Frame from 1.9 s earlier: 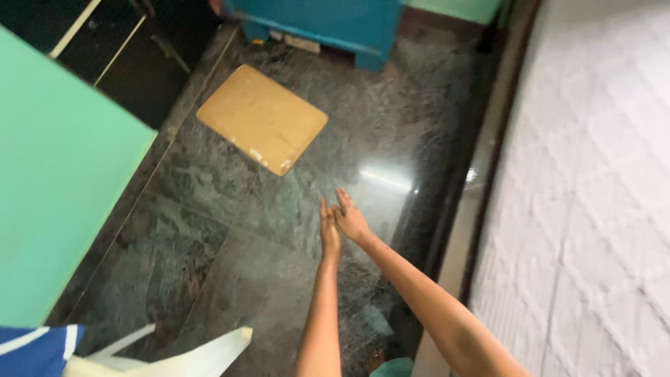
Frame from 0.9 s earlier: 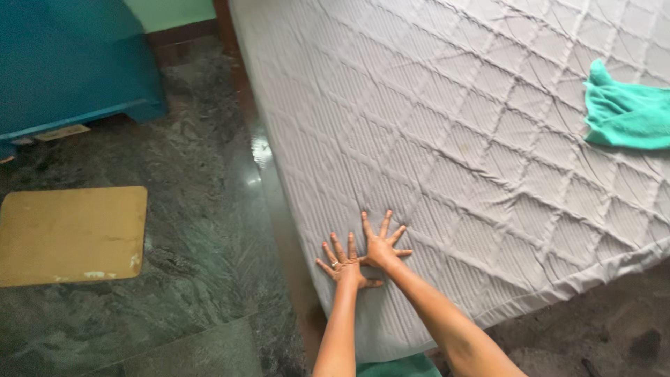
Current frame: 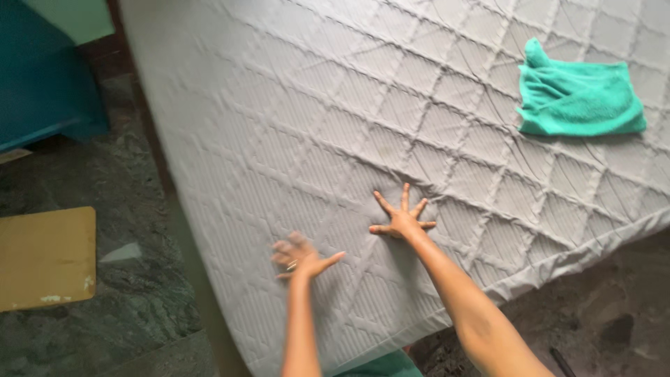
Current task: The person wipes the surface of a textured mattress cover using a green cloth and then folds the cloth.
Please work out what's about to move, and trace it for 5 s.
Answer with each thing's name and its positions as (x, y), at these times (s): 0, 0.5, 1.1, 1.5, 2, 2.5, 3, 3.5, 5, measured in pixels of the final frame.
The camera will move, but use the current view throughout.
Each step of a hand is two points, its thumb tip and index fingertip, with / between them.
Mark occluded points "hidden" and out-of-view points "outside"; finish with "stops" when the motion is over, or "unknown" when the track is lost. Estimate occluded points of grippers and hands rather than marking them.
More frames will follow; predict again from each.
green cloth: (579, 97) (579, 97) (500, 119) (484, 130) (476, 150) (442, 145) (270, 360) (556, 223) (462, 192)
left hand: (341, 257)/(288, 235) (404, 236)/(342, 212) (402, 235)/(340, 214) (400, 237)/(340, 215) (400, 236)/(339, 214) (381, 240)/(355, 220) (261, 298)/(249, 286) (283, 303)/(262, 289) (269, 316)/(254, 303)
right hand: (369, 233)/(377, 195) (464, 168)/(455, 151) (429, 167)/(426, 151) (492, 166)/(513, 133) (476, 187)/(503, 164) (408, 177)/(422, 164) (284, 313)/(277, 311) (531, 244)/(530, 229) (464, 223)/(479, 197)

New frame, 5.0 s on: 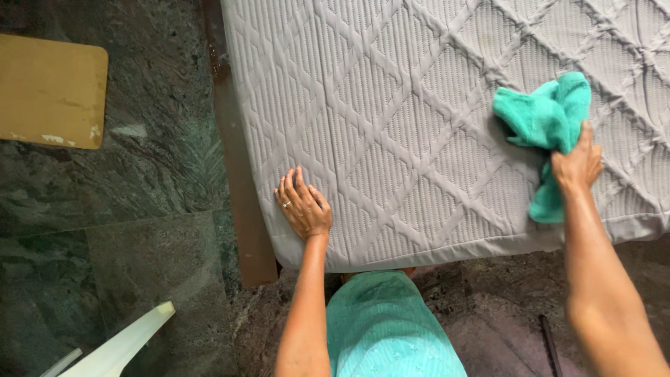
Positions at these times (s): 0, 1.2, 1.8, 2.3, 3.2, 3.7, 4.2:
green cloth: (550, 124) (514, 125) (334, 105) (337, 68) outside outside (641, 23)
left hand: (311, 187)/(297, 168) (323, 169)/(308, 142) (324, 168)/(306, 150) (317, 142)/(307, 119) (292, 61)/(268, 44) (291, 62)/(267, 44) outside
right hand: (554, 151)/(587, 123) (467, 141)/(486, 122) (329, 155)/(316, 116) (348, 103)/(333, 72) (302, 25)/(299, 8) outside outside

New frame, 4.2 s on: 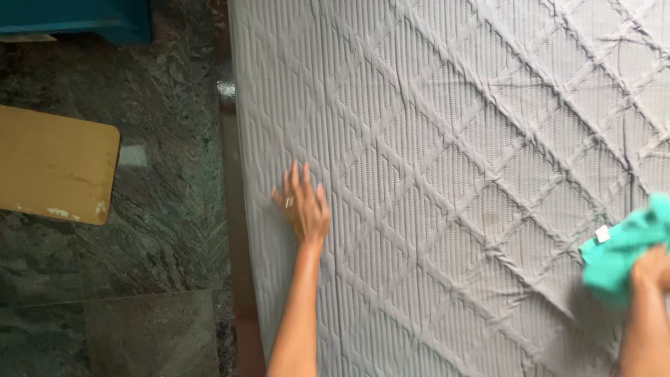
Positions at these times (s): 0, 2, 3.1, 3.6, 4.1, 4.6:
green cloth: (628, 249) (522, 53) (339, 141) (284, 219) (613, 259) (475, 181)
left hand: (319, 187)/(303, 166) (324, 153)/(314, 126) (322, 165)/(298, 142) (377, 177)/(358, 146) (392, 210)/(382, 184) (392, 210)/(385, 185)
right hand: (612, 209)/(653, 194) (503, 105)/(547, 63) (329, 182)/(336, 158) (310, 216)/(307, 207) (600, 268)/(632, 266) (440, 208)/(466, 174)

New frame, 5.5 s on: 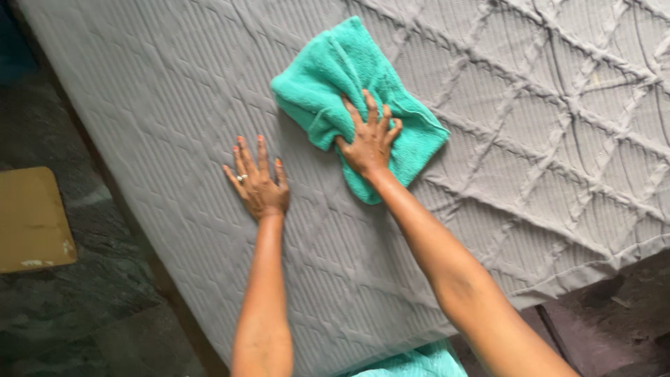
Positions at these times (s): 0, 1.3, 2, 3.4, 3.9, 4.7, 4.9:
green cloth: (354, 103) (459, 165) outside (579, 167) (580, 164) (595, 101) (433, 31)
left hand: (276, 160)/(259, 136) (352, 199)/(328, 185) (353, 203)/(329, 189) (353, 200)/(329, 187) (356, 200)/(330, 188) (439, 126)/(413, 105) (434, 130)/(406, 111)
right hand: (335, 141)/(343, 98) (430, 209)/(445, 163) outside (568, 194)/(601, 171) (567, 193)/(602, 169) (563, 132)/(628, 95) (410, 99)/(418, 50)

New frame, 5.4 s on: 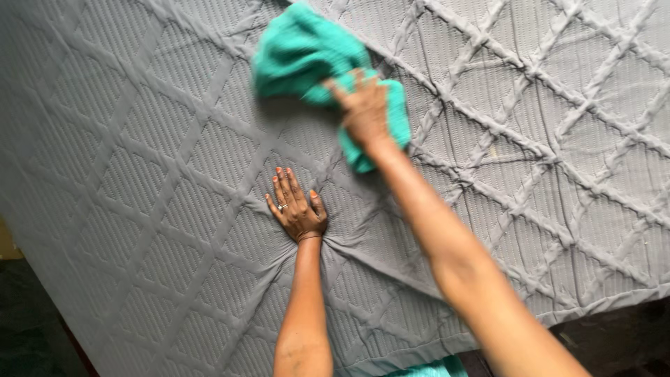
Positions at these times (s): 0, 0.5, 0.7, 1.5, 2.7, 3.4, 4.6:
green cloth: (327, 75) (656, 177) (620, 154) (614, 245) (488, 191) outside (582, 157)
left hand: (311, 191)/(287, 170) (312, 191)/(289, 170) (312, 191)/(288, 169) (315, 192)/(290, 170) (412, 217)/(396, 192) (412, 220)/(403, 193) (449, 135)/(434, 108)
right hand: (354, 106)/(327, 82) (622, 190)/(656, 167) (566, 177)/(611, 148) (597, 268)/(611, 269) (448, 216)/(470, 199) outside (540, 186)/(562, 173)

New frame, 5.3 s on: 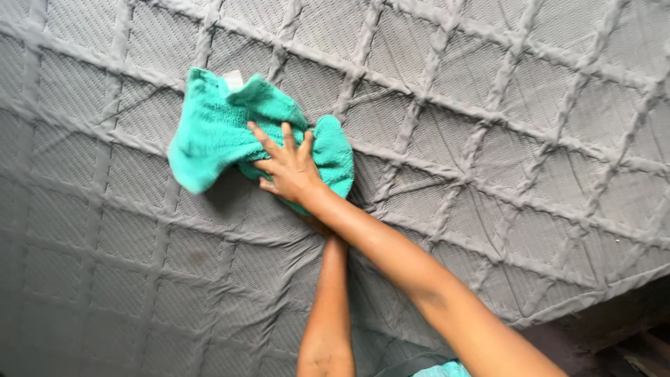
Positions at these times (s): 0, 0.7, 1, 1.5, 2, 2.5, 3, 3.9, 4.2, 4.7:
green cloth: (256, 134) (657, 146) (565, 111) (458, 166) outside (463, 116) (463, 112) outside outside (481, 95)
left hand: (334, 186)/(314, 166) (331, 185)/(313, 163) (330, 186)/(313, 163) (335, 188)/(316, 163) (337, 186)/(318, 162) (337, 187)/(317, 162) (345, 177)/(320, 160) (402, 166)/(371, 153) (402, 165)/(372, 153) (406, 164)/(376, 151)
right hand: (270, 179)/(269, 162) (644, 172)/(664, 161) (509, 162)/(540, 147) (471, 187)/(481, 173) outside (429, 166)/(444, 134) (429, 161)/(444, 126) (655, 141)/outside outside (476, 147)/(474, 122)

